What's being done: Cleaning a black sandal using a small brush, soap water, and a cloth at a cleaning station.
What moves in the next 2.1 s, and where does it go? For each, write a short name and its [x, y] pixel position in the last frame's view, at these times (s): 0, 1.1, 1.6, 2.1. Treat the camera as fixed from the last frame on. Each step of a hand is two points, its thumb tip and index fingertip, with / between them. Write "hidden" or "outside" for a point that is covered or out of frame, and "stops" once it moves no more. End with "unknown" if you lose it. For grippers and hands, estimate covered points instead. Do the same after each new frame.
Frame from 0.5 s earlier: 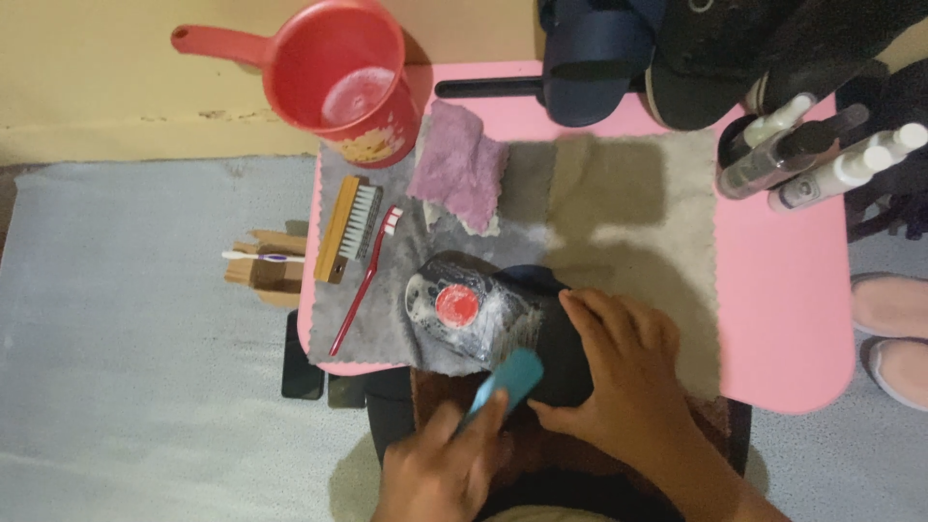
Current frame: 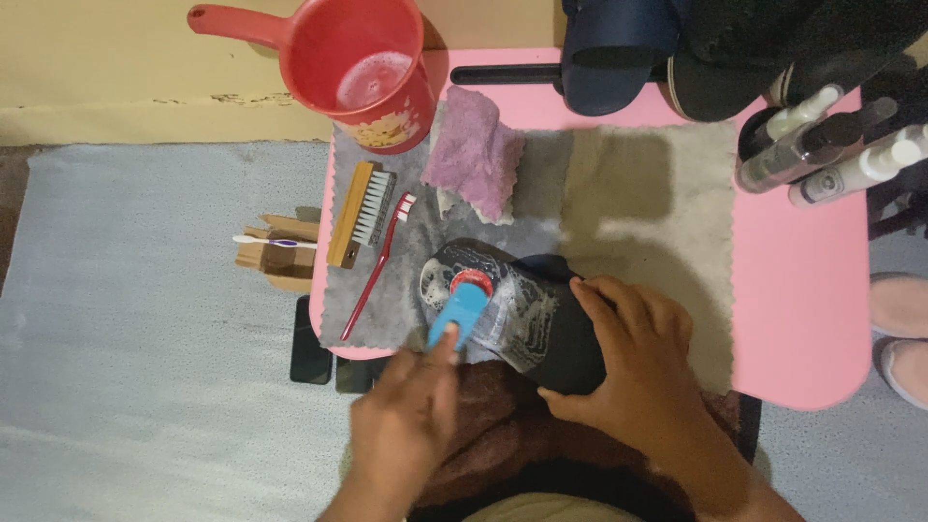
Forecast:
small blue scrub brush: [460, 315] [458, 291] [458, 288] [475, 308]
left hand: [447, 369]/[452, 328] [442, 344]/[449, 304] [443, 338]/[450, 298] [457, 363]/[468, 319]

